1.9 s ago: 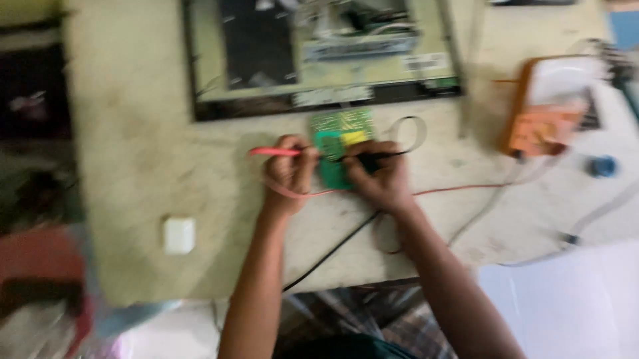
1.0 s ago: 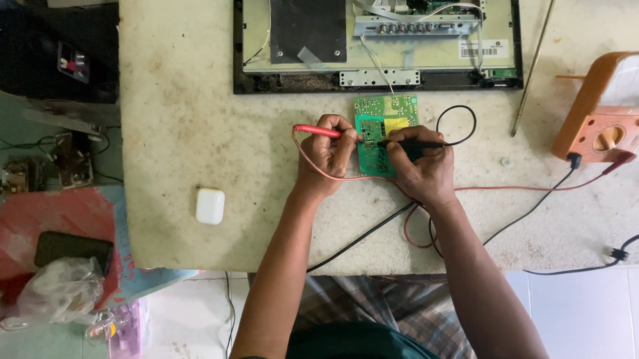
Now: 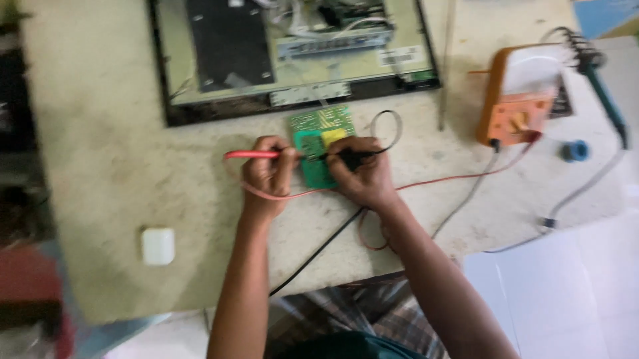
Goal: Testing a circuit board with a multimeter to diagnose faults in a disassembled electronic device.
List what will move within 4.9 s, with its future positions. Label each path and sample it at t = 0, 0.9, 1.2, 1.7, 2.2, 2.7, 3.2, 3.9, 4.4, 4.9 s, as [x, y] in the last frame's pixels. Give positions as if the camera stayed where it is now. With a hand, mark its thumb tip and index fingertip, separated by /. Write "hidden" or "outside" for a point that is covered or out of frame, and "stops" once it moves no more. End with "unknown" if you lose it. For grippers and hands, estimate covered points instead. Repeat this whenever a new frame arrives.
black multimeter probe: [349, 156] [350, 155] [351, 156] [348, 157] [397, 141] [381, 154] [375, 154] [375, 154] [363, 159] [381, 150]
right hand: [331, 156]/[330, 152] [330, 157]/[330, 156] [330, 158]/[331, 156] [330, 161]/[328, 160] [381, 136]/[385, 134] [361, 152]/[365, 150] [358, 152]/[359, 151] [357, 154]/[357, 150] [342, 161]/[345, 156] [363, 148]/[368, 147]

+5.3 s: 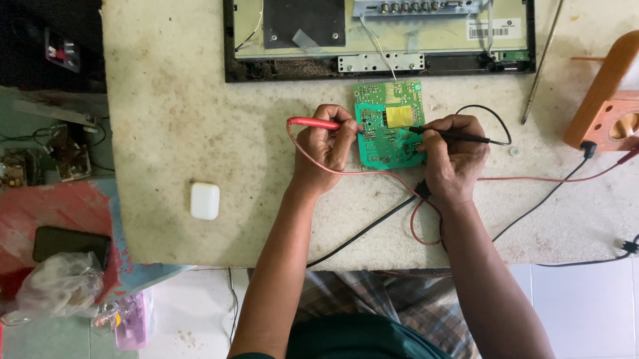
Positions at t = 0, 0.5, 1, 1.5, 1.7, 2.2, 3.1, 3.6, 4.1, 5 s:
black multimeter probe: [448, 135] [448, 134] [445, 135] [439, 134] [438, 135] [437, 135] stops
right hand: [429, 131]/[433, 129] [427, 130]/[434, 128] [423, 131]/[429, 130] [420, 132]/[423, 129] [419, 131]/[422, 129] [417, 133]/[419, 129] [415, 133]/[419, 130] stops

